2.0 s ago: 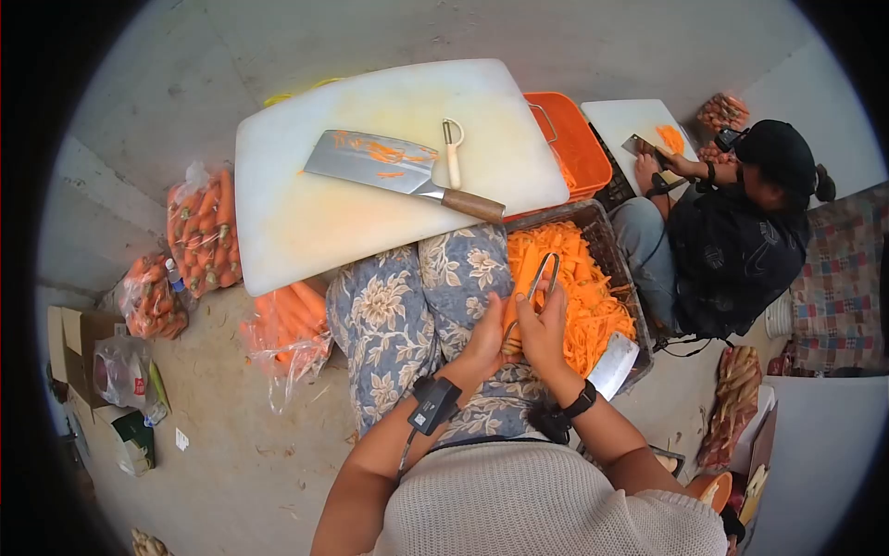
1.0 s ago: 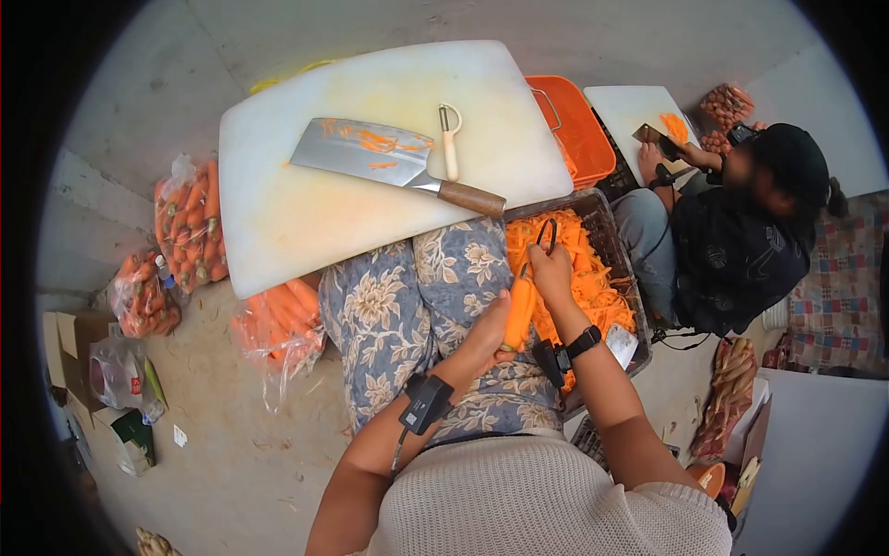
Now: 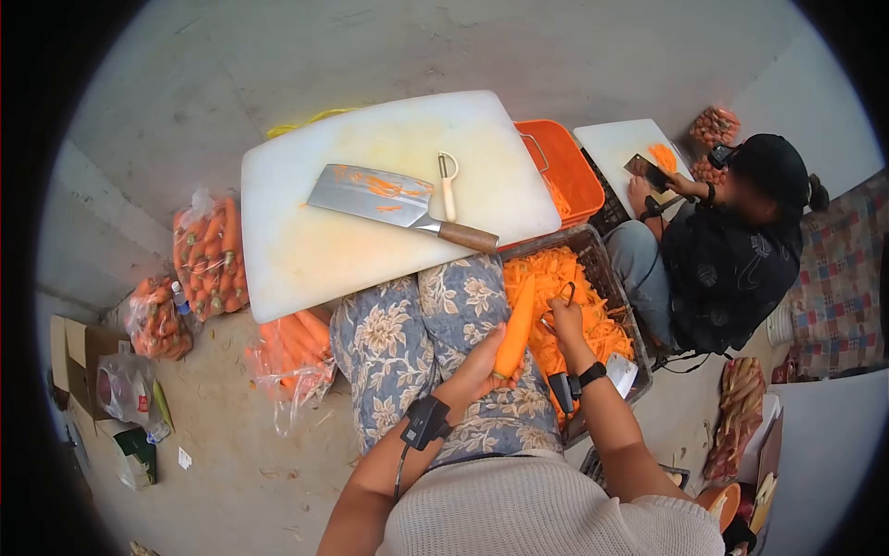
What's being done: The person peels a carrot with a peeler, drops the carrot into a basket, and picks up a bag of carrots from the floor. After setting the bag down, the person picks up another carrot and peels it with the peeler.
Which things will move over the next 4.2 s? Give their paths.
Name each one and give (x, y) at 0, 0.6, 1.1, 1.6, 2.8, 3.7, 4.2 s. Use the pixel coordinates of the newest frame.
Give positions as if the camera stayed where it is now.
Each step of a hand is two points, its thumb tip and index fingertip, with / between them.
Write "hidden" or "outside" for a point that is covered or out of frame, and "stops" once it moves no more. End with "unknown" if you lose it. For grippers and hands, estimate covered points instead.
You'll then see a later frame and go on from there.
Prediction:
orange carrot: (517, 329) (507, 347) (508, 347) (515, 337) (520, 332) (510, 346) (516, 335)
metal loop-handled peeler: (563, 299) (527, 302) (525, 292) (534, 278) (569, 283) (530, 294) (539, 275)
right hand: (550, 299)/(550, 307) (510, 315)/(528, 303) (510, 301)/(526, 292) (518, 282)/(529, 283) (560, 275)/(558, 285) (517, 301)/(530, 296) (525, 277)/(533, 281)

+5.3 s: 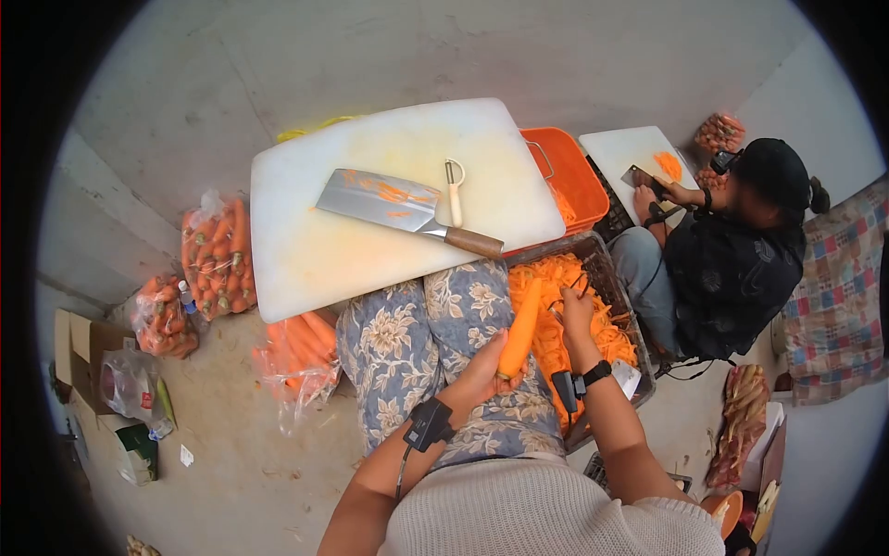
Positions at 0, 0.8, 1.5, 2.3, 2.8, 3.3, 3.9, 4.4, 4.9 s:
orange carrot: (521, 329) (513, 347) (519, 339) (524, 335) (526, 332) (518, 333) (522, 345) (522, 338) (526, 332)
metal loop-handled peeler: (575, 291) (530, 296) (539, 283) (550, 279) (566, 292) (539, 317) (549, 288) (545, 280) (565, 285)
right hand: (563, 291)/(566, 299) (517, 306)/(530, 298) (526, 285)/(535, 291) (541, 276)/(541, 291) (563, 288)/(560, 301) (524, 329)/(539, 317) (534, 293)/(545, 296) (536, 281)/(540, 296) (554, 282)/(555, 295)

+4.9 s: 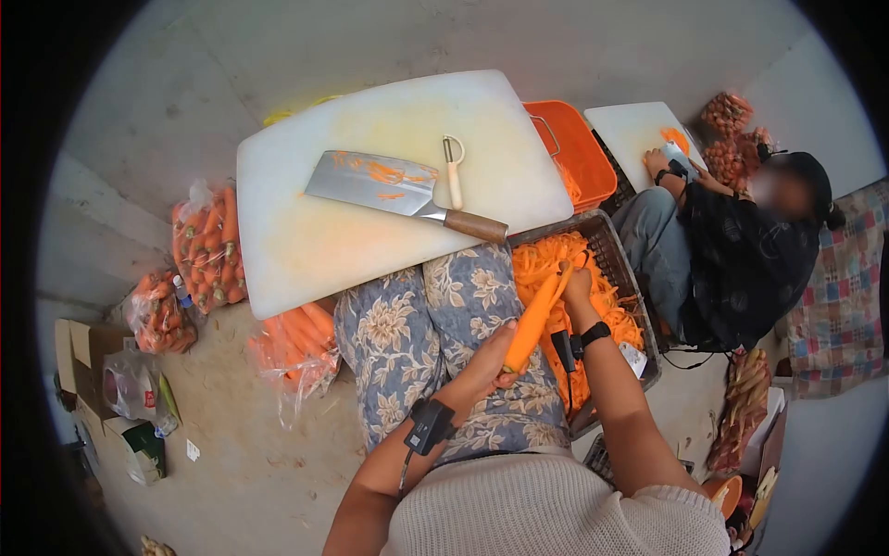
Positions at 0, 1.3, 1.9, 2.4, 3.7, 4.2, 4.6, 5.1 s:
orange carrot: (532, 322) (529, 333) (532, 328) (534, 320) (532, 328) (522, 311) (513, 340) (518, 338)
metal loop-handled peeler: (571, 267) (552, 270) (559, 262) (582, 278) (563, 263) (582, 271) (536, 297) (539, 283)
right hand: (560, 264)/(561, 277) (536, 275)/(544, 280) (549, 259)/(552, 276) (577, 270)/(577, 280) (553, 259)/(555, 277) (576, 265)/(580, 276) (517, 310)/(535, 300) (523, 289)/(537, 286)

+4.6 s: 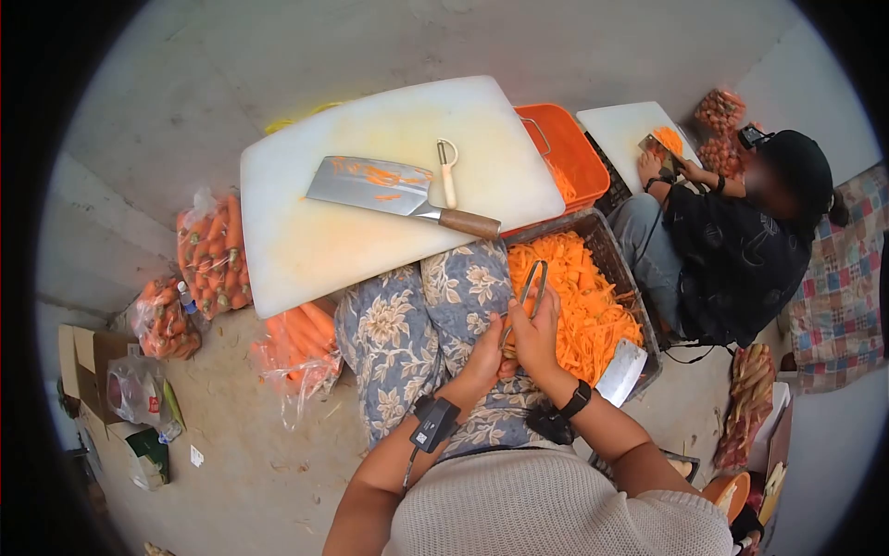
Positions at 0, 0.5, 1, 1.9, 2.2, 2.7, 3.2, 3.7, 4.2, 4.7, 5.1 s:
orange carrot: (510, 334) (515, 332) (521, 319) (529, 316) (521, 304) (515, 331) (525, 317) (528, 310) (513, 332) (522, 322) (523, 317)
metal loop-handled peeler: (531, 291) (534, 277) (538, 263) (570, 253) (580, 257) (540, 279) (555, 261) (578, 262) (536, 286) (550, 265) (551, 262)
right hand: (512, 304)/(530, 293) (518, 284)/(532, 281) (525, 263)/(530, 274) (553, 252)/(555, 266) (563, 262)/(567, 270) (523, 287)/(537, 284) (543, 262)/(547, 277) (571, 258)/(578, 262) (519, 300)/(536, 292) (536, 269)/(546, 274) (542, 260)/(543, 275)

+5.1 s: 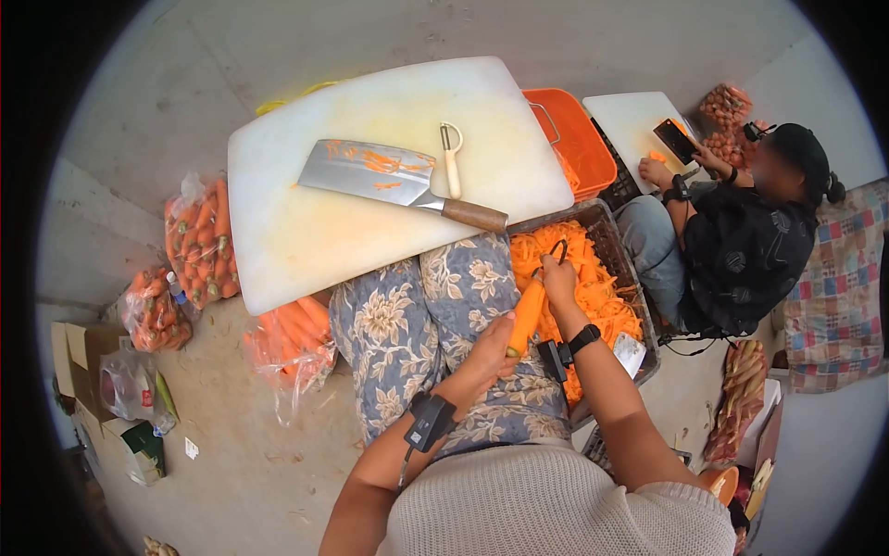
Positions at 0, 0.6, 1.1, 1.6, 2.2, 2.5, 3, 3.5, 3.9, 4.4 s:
orange carrot: (528, 316) (530, 309) (512, 330) (515, 328) (528, 316) (531, 316) (533, 311) (518, 330) (528, 321) (530, 314)
metal loop-handled peeler: (556, 256) (578, 263) (544, 284) (542, 267) (553, 252) (561, 254) (579, 270) (547, 283) (559, 262) (564, 252)
right hand: (547, 253)/(547, 269) (568, 253)/(570, 267) (524, 296)/(542, 286) (527, 273)/(541, 271) (542, 252)/(545, 267) (550, 250)/(550, 267) (569, 269)/(563, 275) (530, 292)/(544, 287) (543, 263)/(547, 272) (552, 250)/(555, 266)

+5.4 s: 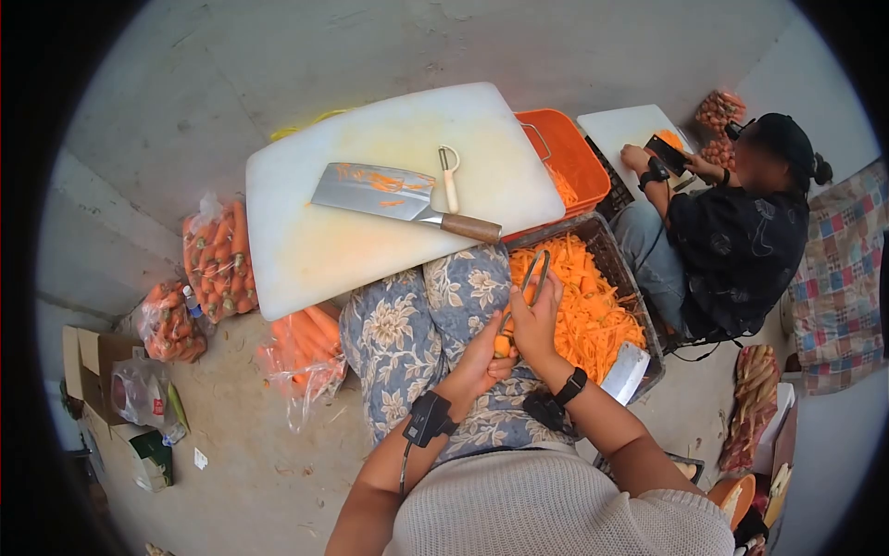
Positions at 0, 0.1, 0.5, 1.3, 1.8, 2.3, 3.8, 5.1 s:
orange carrot: (506, 336) (506, 335) (522, 321) (524, 308) (506, 340) (515, 326) (512, 338) (527, 309)
metal loop-handled peeler: (532, 279) (532, 279) (554, 261) (584, 274) (533, 283) (544, 269) (538, 284) (582, 275)
right hand: (514, 291)/(532, 280) (516, 288)/(532, 277) (539, 263)/(551, 267) (573, 272)/(576, 281) (515, 295)/(532, 285) (527, 275)/(539, 275) (518, 298)/(537, 286) (575, 271)/(575, 277)

